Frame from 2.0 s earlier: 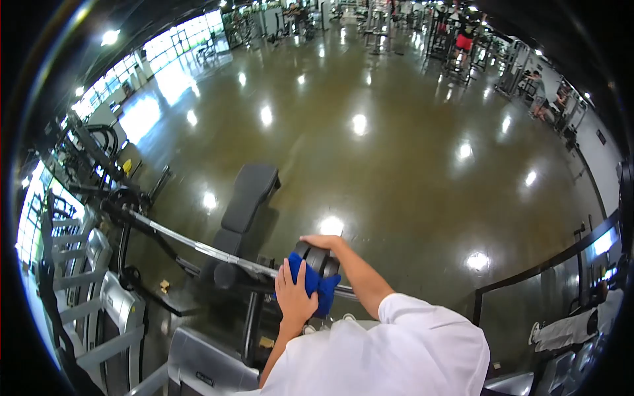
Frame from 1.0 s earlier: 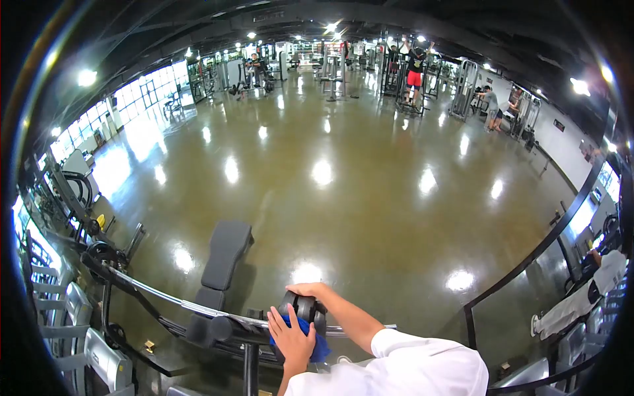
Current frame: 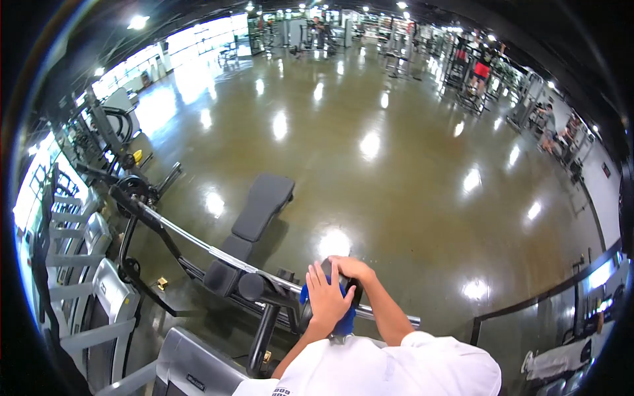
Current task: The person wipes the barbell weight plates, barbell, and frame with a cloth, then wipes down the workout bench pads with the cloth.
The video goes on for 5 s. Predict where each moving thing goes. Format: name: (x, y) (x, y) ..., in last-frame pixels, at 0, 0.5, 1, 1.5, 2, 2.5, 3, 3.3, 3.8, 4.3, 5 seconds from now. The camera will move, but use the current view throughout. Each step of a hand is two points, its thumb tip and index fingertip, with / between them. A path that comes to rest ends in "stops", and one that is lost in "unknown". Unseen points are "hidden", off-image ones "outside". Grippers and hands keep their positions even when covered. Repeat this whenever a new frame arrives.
blue cloth: (335, 305) (339, 299) (335, 300) (332, 308) (328, 300) (327, 305) (330, 304) (333, 298) (329, 310) (369, 292) (358, 279)
stack of black weight plates: (332, 295) (331, 303) (333, 297) (329, 299) (329, 299) (327, 304) (330, 299) (334, 302) (341, 286) (341, 290) (331, 297)
left hand: (353, 286)/(333, 261) (360, 281)/(339, 257) (353, 279)/(329, 255) (351, 288)/(326, 266) (358, 276)/(336, 256) (362, 285)/(339, 260) (357, 282)/(337, 259) (354, 275)/(336, 252) (334, 290)/(337, 279) (345, 308)/(339, 282) (337, 332)/(322, 319)
right hand: (330, 262)/(325, 260) (327, 259)/(325, 261) (347, 250)/(339, 252) (323, 262)/(326, 260) (335, 248)/(329, 248) (349, 256)/(340, 259) (338, 250)/(331, 254) (337, 256)/(332, 257) (343, 324)/(345, 303) (360, 309)/(361, 302) (352, 266)/(343, 270)

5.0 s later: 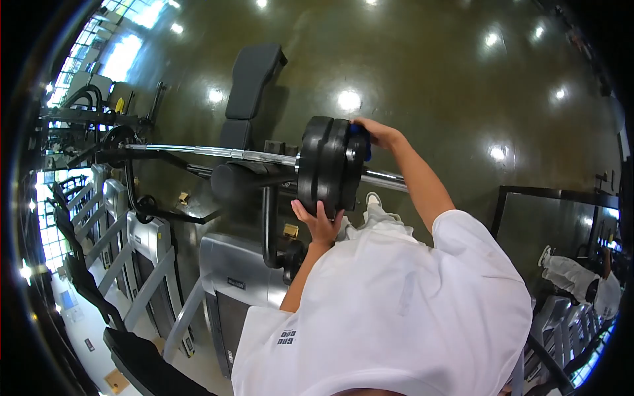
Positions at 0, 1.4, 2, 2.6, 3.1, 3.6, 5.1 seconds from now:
blue cloth: (363, 139) (373, 140) (362, 141) (381, 181) (372, 166) (423, 183) (262, 192)
left hand: (342, 209)/(319, 198) (322, 213)/(307, 203) (348, 197)/(335, 175) (296, 162)/(287, 146) (312, 174)/(304, 158) (280, 187)/(272, 174) (281, 277)/(277, 276)
right hand: (352, 124)/(342, 130) (356, 140)/(356, 121) (355, 123)/(350, 116) (389, 193)/(386, 170) (375, 178)/(370, 163) (422, 196)/(419, 173) (256, 219)/(255, 209)

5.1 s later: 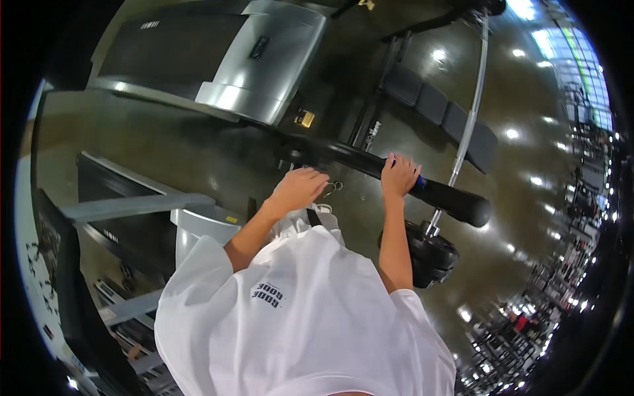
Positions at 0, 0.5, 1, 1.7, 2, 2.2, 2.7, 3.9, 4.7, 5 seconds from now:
blue cloth: (418, 181) (325, 136) (402, 171) (291, 213) (289, 219) (278, 200) (287, 176) (314, 164) (303, 160) (307, 164)
left hand: (325, 187)/(327, 182) (267, 209)/(266, 205) (277, 260)/(276, 257) (273, 248)/(265, 234) (271, 226)/(274, 229) (251, 198)/(255, 195) (264, 169)/(260, 174) (291, 147)/(294, 135) (278, 158)/(281, 148) (287, 164)/(290, 157)
right hand: (389, 156)/(396, 155) (300, 148)/(308, 144) (399, 173)/(420, 170) (283, 226)/(287, 213) (295, 216)/(305, 203) (311, 202)/(317, 194) (313, 200)/(319, 197) (341, 171)/(348, 167) (324, 170)/(330, 153) (320, 173)/(326, 159)

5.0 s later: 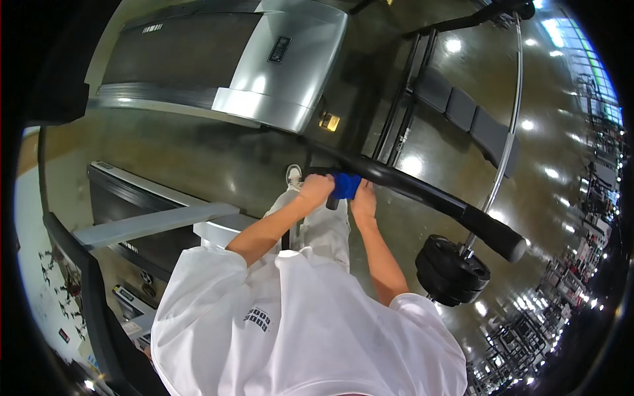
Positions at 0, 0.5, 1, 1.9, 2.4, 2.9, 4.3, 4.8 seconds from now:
blue cloth: (345, 185) (352, 189) (371, 193) (344, 186) (337, 188) (300, 160) (321, 149) (308, 148)
left hand: (325, 186)/(327, 179) (307, 180)/(310, 163) (322, 198)/(335, 185) (323, 187)/(320, 175) (313, 173)/(312, 166) (291, 175)/(293, 169) (317, 160)/(317, 157) (308, 169)/(310, 167)
right hand: (358, 194)/(364, 179) (356, 193)/(364, 176) (362, 194)/(367, 181) (344, 192)/(354, 172) (340, 190)/(344, 175) (313, 150)/(308, 144) (332, 143)/(319, 141) (314, 156)/(307, 150)

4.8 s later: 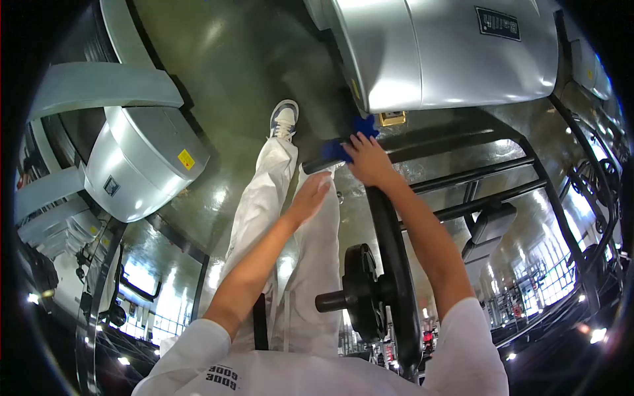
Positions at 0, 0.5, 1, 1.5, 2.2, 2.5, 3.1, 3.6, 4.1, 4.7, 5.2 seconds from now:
blue cloth: (352, 141) (322, 152) (337, 147) (395, 220) (355, 345) (243, 330) (203, 317) (276, 377) (295, 376) (345, 361) (383, 352)
left hand: (327, 185)/(329, 175) (295, 176)/(297, 177) (305, 185)/(309, 184) (323, 202)/(326, 199) (341, 290)/(340, 281) (327, 290)/(325, 276) (278, 335)/(281, 327) (277, 376)/(285, 370) (305, 382)/(303, 380) (348, 362)/(353, 358) (371, 352)/(374, 349)
right hand: (347, 162)/(347, 140) (309, 185)/(297, 178) (344, 155)/(336, 141) (397, 236)/(384, 232) (338, 352)/(351, 346) (251, 326)/(248, 321) (208, 324)/(207, 319) (270, 381)/(275, 379) (290, 375)/(292, 374) (344, 362)/(352, 359) (382, 356)/(386, 355)

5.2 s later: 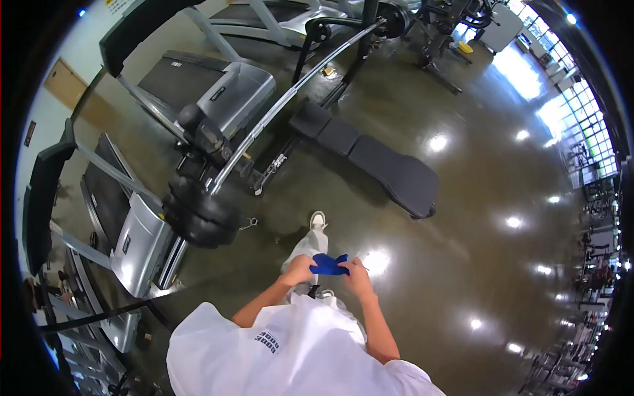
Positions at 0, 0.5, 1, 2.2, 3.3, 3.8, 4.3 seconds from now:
blue cloth: (329, 264) (339, 175) (314, 121) (292, 120) (347, 123) (350, 124) (353, 143)
left hand: (313, 276)/(314, 270) (332, 169)/(329, 174) (318, 128)/(316, 122) (293, 110)/(286, 114) (355, 116)/(357, 112) (353, 134)/(356, 124) (351, 149)/(353, 146)
right hand: (342, 276)/(339, 265) (356, 179)/(358, 175) (376, 148)/(380, 142) stops

